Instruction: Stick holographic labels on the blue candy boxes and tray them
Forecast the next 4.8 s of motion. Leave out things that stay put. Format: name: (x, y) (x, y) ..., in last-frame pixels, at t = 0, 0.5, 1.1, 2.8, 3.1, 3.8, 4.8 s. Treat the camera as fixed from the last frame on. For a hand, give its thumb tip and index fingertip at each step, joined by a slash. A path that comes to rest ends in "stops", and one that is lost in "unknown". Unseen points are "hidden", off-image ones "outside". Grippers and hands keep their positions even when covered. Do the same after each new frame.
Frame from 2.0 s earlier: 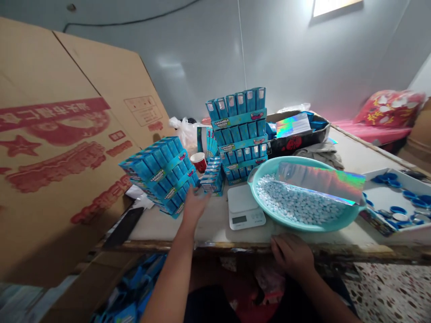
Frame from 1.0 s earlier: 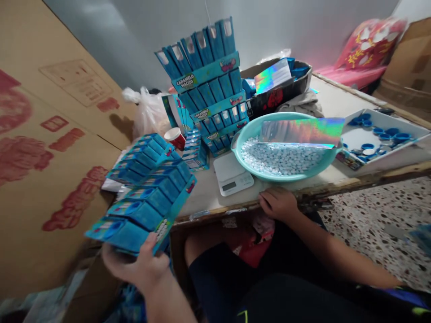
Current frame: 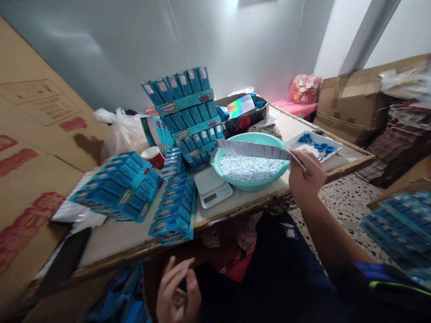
holographic label sheet: (257, 150) (159, 261) (194, 249) (151, 289) (178, 258) (205, 309) outside
left hand: (195, 267)/(185, 265) (176, 285)/(167, 274) (209, 272)/(196, 263) (152, 299)/(154, 283) (122, 317)/(113, 296) (194, 273)/(200, 268) (187, 300)/(186, 296)
right hand: (290, 158)/(283, 154) (212, 248)/(213, 243) (214, 239)/(213, 237) (209, 272)/(202, 254) (216, 246)/(214, 246) (203, 257)/(200, 253) (192, 289)/(182, 295)

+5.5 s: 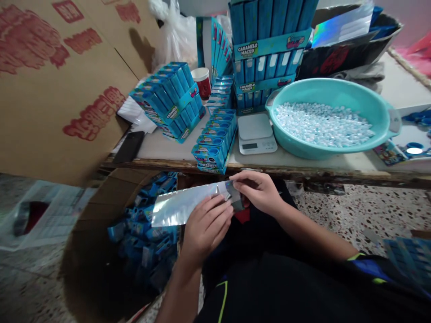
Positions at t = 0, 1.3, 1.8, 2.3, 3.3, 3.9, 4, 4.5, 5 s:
holographic label sheet: (192, 204) (328, 86) (351, 108) (309, 111) (309, 111) (309, 111) (309, 111) (309, 111) (310, 101)
small holographic label: hidden (201, 179) (197, 168) (206, 157) (206, 154) (212, 150) stops
left hand: (227, 217)/(236, 209) (213, 189)/(195, 176) (190, 169)/(181, 159) (202, 161)/(198, 155) (200, 146)/(194, 148) (207, 143)/(204, 146) (207, 144)/(204, 147) (198, 147)/(192, 148) (215, 191)/(211, 191)
right hand: (232, 184)/(228, 182) (390, 118)/(411, 104) (368, 121)/(415, 88) (218, 159)/(212, 152) (209, 152)/(218, 166) (218, 146)/(230, 161) (218, 147)/(230, 161) (217, 154)/(227, 169) (309, 120)/(328, 104)

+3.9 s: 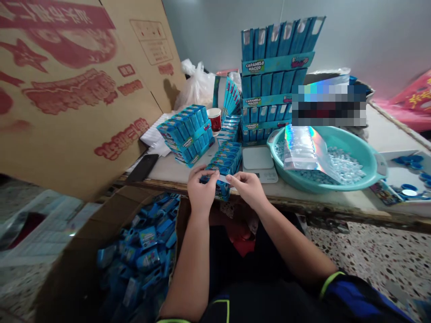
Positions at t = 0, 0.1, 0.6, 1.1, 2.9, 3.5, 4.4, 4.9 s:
holographic label sheet: (307, 151) (307, 151) (307, 151) (307, 144) (230, 262) (208, 244) (191, 226) (323, 147)
left hand: (217, 172)/(214, 174) (217, 172)/(214, 174) (208, 174)/(203, 175) (219, 217)/(215, 217) (241, 242)/(235, 214) (207, 224)/(207, 207) (226, 241)/(231, 241) (202, 190)/(182, 189)
right hand: (227, 176)/(236, 189) (227, 176)/(236, 189) (225, 182)/(232, 197) (306, 160)/(321, 149) unknown

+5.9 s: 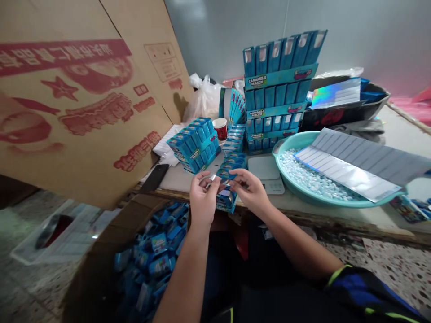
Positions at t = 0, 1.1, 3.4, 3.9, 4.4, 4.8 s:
holographic label sheet: (360, 164) (360, 164) (350, 153) (195, 186) (201, 189) (203, 191)
small holographic label: (213, 179) (233, 178) (227, 179) stops
left hand: (220, 175)/(210, 172) (225, 172)/(225, 173) (219, 171)/(214, 165) (228, 228)/(230, 190) unknown
right hand: (230, 181)/(229, 172) (239, 177)/(247, 177) (400, 163)/outside (308, 192)/(308, 194) (222, 239)/(212, 201) (235, 203)/(231, 201)

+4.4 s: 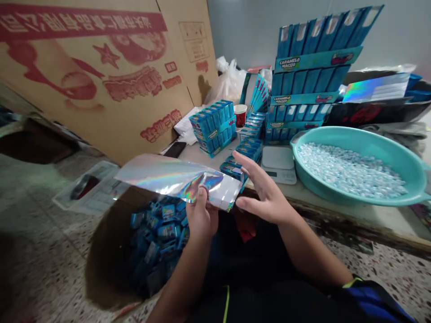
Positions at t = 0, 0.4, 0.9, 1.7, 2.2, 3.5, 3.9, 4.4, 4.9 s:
holographic label sheet: (218, 158) (218, 163) (199, 187) (338, 149) (324, 156) (320, 144) (307, 150) (261, 185) (245, 184)
small holographic label: hidden hidden hidden (223, 160) (243, 148) (245, 154) stops
right hand: (232, 200)/(228, 165) (247, 175)/(243, 174) (236, 182)/(229, 179) (364, 150)/(381, 135) (250, 146)/(248, 139) (308, 163)/(326, 147) (326, 176)/(310, 167) (328, 180)/(309, 187) (295, 173)/(288, 170)

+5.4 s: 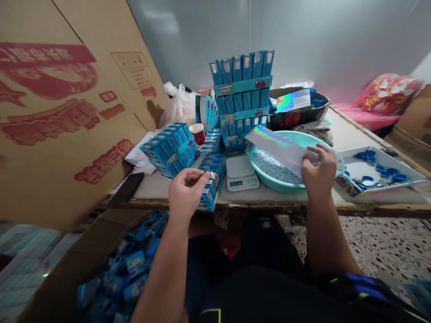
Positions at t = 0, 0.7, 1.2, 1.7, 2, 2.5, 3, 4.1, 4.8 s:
holographic label sheet: (281, 150) (260, 164) (260, 164) (260, 164) (260, 164) (260, 164) (261, 156) (283, 176) (275, 180)
small holographic label: (209, 176) (212, 163) (213, 164) (214, 166) (213, 171) (214, 166) stops
left hand: (209, 174)/(203, 176) (209, 160)/(206, 162) (213, 160)/(209, 163) (208, 162)/(207, 165) (209, 168)/(209, 171) (209, 175)/(198, 168) (240, 147)/(248, 145) (289, 180)/(294, 162) (293, 178)/(299, 168)
right hand: (309, 152)/(308, 147) (217, 164)/(216, 162) (216, 162)/(220, 169) (218, 164)/(218, 159) (218, 168)/(219, 164) (215, 180)/(221, 167) (275, 176)/(274, 162) (338, 183)/(324, 184) (300, 175)/(294, 171)

